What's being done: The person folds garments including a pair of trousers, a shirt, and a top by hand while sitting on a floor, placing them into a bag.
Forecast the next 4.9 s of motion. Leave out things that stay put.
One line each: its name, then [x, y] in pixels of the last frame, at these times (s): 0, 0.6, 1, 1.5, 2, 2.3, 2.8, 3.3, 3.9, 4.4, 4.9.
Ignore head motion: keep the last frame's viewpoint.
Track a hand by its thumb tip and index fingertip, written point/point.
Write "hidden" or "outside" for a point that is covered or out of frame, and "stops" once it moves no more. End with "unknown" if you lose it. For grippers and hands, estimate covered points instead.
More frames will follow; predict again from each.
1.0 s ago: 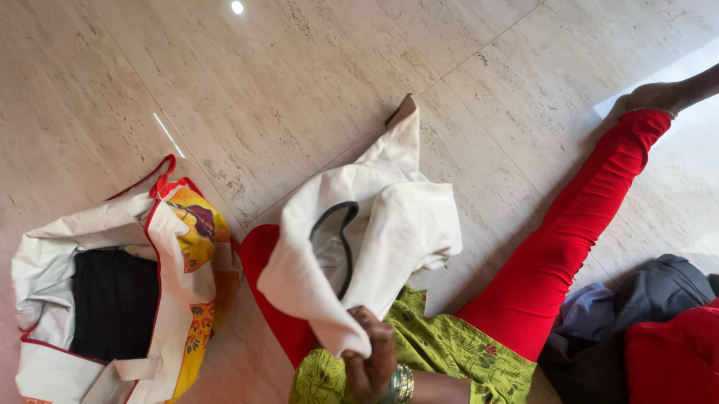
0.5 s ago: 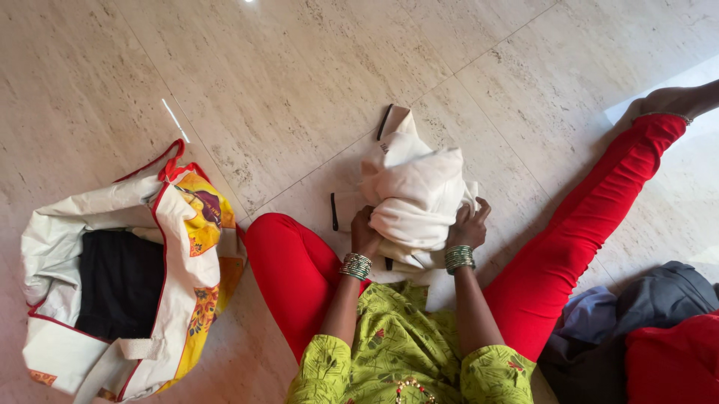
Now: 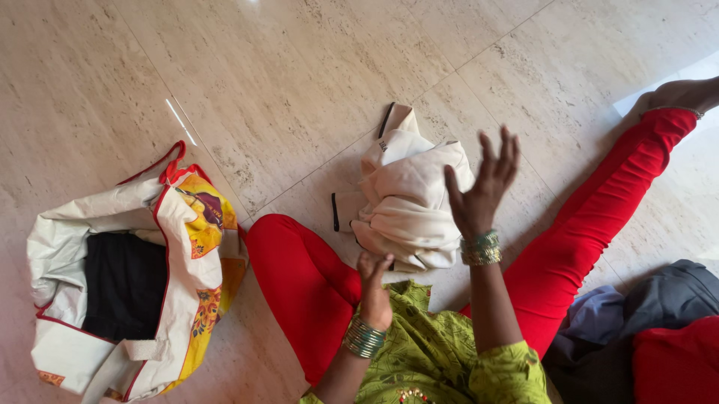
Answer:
white sweatshirt with dark trim: [410, 200] [417, 220] [432, 236] outside outside outside outside outside outside hidden hidden
left hand: [387, 265]/[366, 252] [413, 243]/[372, 237] [402, 244]/[387, 226] [631, 306]/[638, 273] outside outside outside [567, 359]/[585, 335] [490, 341]/[494, 315] [315, 302]/[310, 295] [150, 323]/[143, 319]
right hand: [446, 169]/[481, 139] [386, 191]/[401, 164] [445, 218]/[455, 185] outside outside outside outside outside [472, 282]/[475, 271] [418, 296]/[420, 283] [419, 299]/[421, 285]

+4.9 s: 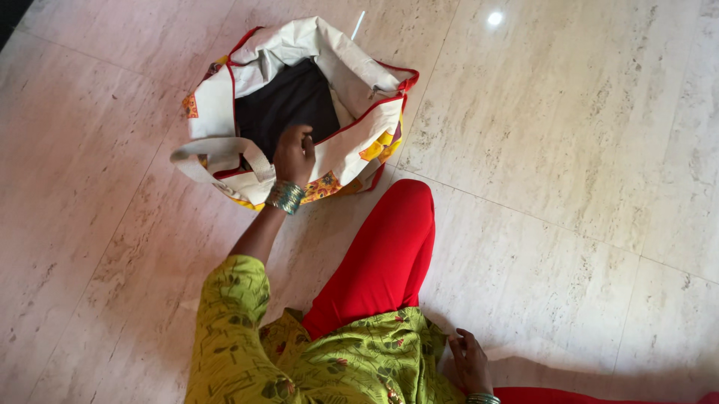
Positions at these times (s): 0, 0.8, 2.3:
black garment: [283, 110] [271, 110] [473, 200]
left hand: [308, 138]/[308, 131] [318, 117]/[329, 113] [445, 169]/[450, 151]

